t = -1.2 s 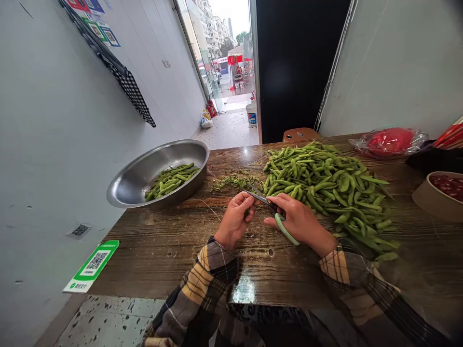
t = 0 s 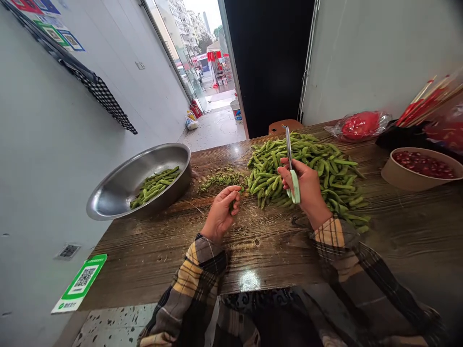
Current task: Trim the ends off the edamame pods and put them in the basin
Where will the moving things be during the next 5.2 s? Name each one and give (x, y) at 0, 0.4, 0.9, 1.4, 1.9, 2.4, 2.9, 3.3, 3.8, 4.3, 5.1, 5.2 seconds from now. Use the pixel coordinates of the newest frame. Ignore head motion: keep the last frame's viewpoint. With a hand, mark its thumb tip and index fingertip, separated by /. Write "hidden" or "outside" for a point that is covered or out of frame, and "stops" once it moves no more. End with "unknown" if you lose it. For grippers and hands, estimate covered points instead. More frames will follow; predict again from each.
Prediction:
scissors with mint green handle: (292, 169) (286, 172) (282, 174) (279, 178) (275, 181) (258, 203) stops
green edamame pod: hidden hidden (252, 219) (255, 219) (258, 218) (231, 196) (233, 200) (234, 201) (231, 202) (228, 191) (231, 195) (225, 196)
left hand: (240, 192)/(240, 191) (268, 196)/(264, 193) (252, 210)/(249, 214) (242, 204)/(242, 205) (255, 220)/(258, 219) (236, 197)/(236, 198) (242, 201)/(244, 199) (242, 203)/(245, 202) (243, 204)/(243, 206) (226, 193)/(226, 193) (226, 193)/(227, 195) (220, 191)/(221, 195)
right hand: (277, 169)/(279, 162) (273, 172)/(273, 165) (270, 175)/(270, 168) (267, 181)/(267, 173) (263, 184)/(264, 176) (251, 211)/(249, 195) (249, 219)/(245, 199) (250, 217)/(246, 202) (255, 218)/(250, 207) (252, 210)/(251, 193) (251, 211)/(249, 198) (251, 211)/(250, 198)

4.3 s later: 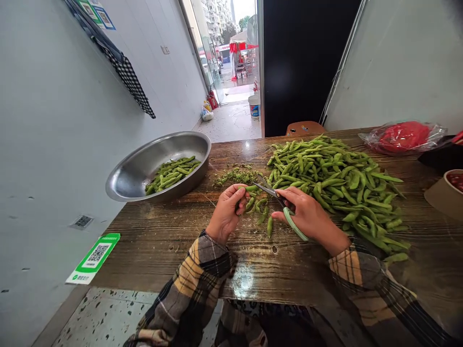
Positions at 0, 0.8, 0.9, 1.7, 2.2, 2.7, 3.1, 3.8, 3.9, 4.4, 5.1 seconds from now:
scissors with mint green handle: (281, 203) (280, 205) (279, 206) (280, 204) (278, 206) (279, 206) (274, 212) (278, 205) (277, 205) (277, 206) (283, 202)
green edamame pod: hidden hidden (251, 204) (248, 200) (252, 197) (252, 201) (246, 197) (242, 190) (241, 189) (250, 193) hidden
left hand: (249, 190)/(247, 190) (249, 190)/(248, 193) (242, 187)/(242, 191) (249, 202)/(248, 203) (260, 198)/(259, 201) (261, 201)/(259, 201) (255, 196)/(253, 195) (242, 192)/(238, 188) (242, 192)/(239, 188) (255, 197)/(251, 195) (261, 202)/(259, 199)
right hand: (274, 213)/(273, 194) (272, 214)/(271, 199) (272, 214)/(271, 199) (273, 212)/(273, 197) (270, 218)/(269, 197) (271, 215)/(270, 201) (268, 222)/(265, 207) (270, 217)/(268, 199) (269, 220)/(267, 199) (268, 217)/(267, 199) (273, 208)/(273, 194)

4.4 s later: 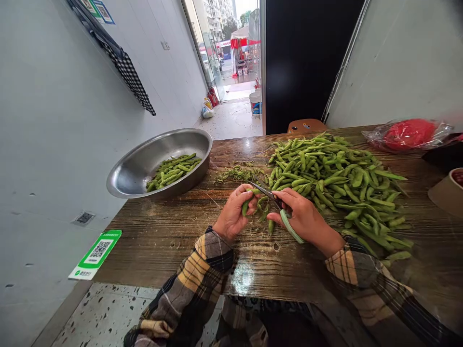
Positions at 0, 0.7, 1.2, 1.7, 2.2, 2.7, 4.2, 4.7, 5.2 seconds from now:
thin green edamame pod: hidden (259, 199) (257, 194) (261, 197) (259, 196) (242, 187) (252, 192) hidden hidden
curved green edamame pod: hidden hidden (254, 211) (254, 211) (254, 211) (254, 211) (254, 211) (255, 210) (250, 190)
left hand: (257, 195)/(252, 193) (263, 200)/(261, 197) (259, 195)/(256, 197) (264, 196)/(262, 198) (261, 197)/(259, 198) (244, 185)/(237, 187) (251, 192)/(248, 194) (250, 208)/(257, 206) (251, 190)/(248, 191)
right hand: (270, 215)/(269, 197) (275, 206)/(275, 192) (274, 207)/(276, 191) (274, 213)/(272, 194) (274, 213)/(273, 198) (275, 211)/(274, 195) stops

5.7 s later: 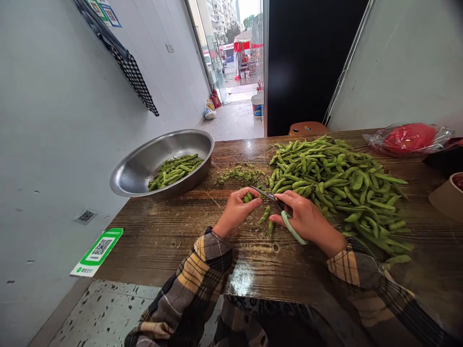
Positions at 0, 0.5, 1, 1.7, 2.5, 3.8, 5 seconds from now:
scissors with mint green handle: (279, 205) (281, 203) (278, 204) (278, 204) (275, 206) (287, 194) (281, 204)
curved green edamame pod: (256, 196) (256, 191) (246, 196) (253, 201) (247, 202) hidden hidden
green edamame pod: (265, 215) (265, 215) (265, 215) (265, 215) (265, 215) (265, 215) (253, 196)
left hand: (264, 200)/(260, 201) (256, 194)/(252, 194) (253, 190)/(245, 190) (258, 193)/(252, 195) (256, 193)/(250, 193) (254, 214)/(252, 216) (257, 196)/(260, 190)
right hand: (272, 216)/(271, 199) (274, 213)/(274, 199) (272, 216)/(271, 198) (271, 215)/(270, 197) (271, 216)/(270, 203) (279, 201)/(279, 187) (272, 213)/(272, 195)

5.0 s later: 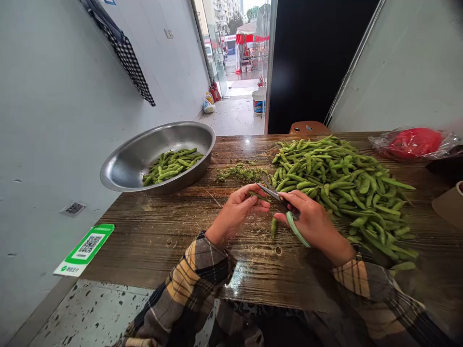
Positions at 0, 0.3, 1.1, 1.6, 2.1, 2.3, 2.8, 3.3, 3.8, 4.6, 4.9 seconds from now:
green edamame pod: (258, 196) (260, 199) (260, 201) (257, 194) (254, 190) (250, 190) (260, 194) hidden hidden hidden hidden
plump green edamame pod: (273, 227) (273, 227) (273, 227) (273, 227) (273, 227) (273, 227) (273, 227) (273, 215) (258, 199) stops
left hand: (263, 196)/(265, 190) (267, 199)/(266, 200) (271, 207)/(272, 209) (264, 200)/(263, 201) (251, 188)/(249, 187) (256, 191)/(254, 190) (257, 192)/(256, 193) (279, 222)/(271, 220) (271, 205)/(263, 205) (272, 206)/(271, 203) (272, 206)/(270, 202)
right hand: (277, 214)/(276, 195) (276, 216)/(274, 197) (275, 221)/(272, 205) (278, 217)/(275, 201) (276, 216)/(275, 196) (274, 218)/(273, 197) (276, 214)/(275, 199) (282, 205)/(282, 190) (280, 207)/(281, 191) (273, 224)/(270, 203) (274, 222)/(272, 205)

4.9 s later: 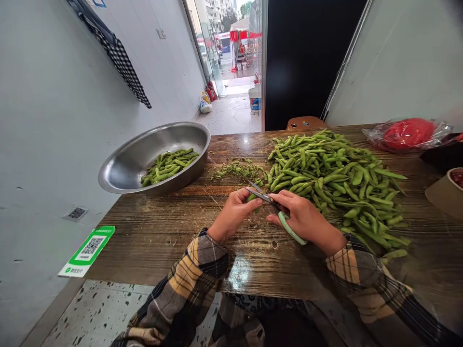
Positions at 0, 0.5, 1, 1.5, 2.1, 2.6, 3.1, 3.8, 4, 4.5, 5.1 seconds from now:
scissors with mint green handle: (276, 205) (279, 199) (277, 200) (277, 201) (280, 187) (282, 188) (286, 189) (290, 190) (282, 193) (279, 204) (274, 207)
plump green edamame pod: (252, 197) (244, 186) (244, 192) (245, 191) (238, 189) hidden hidden hidden hidden hidden hidden
green edamame pod: hidden hidden hidden hidden hidden hidden hidden (248, 182) (253, 180) (258, 195) (249, 201)
left hand: (265, 201)/(264, 198) (251, 189)/(246, 186) (257, 193)/(252, 193) (256, 191)/(254, 192) (238, 180)/(240, 182) unknown
right hand: (269, 217)/(266, 201) (271, 211)/(269, 193) (268, 214)/(268, 193) (270, 212)/(269, 194) (274, 199)/(275, 181) (278, 201)/(277, 180) (282, 197)/(280, 178) (279, 195)/(280, 181) (273, 203)/(274, 185) (269, 214)/(267, 194) (266, 221)/(265, 200)

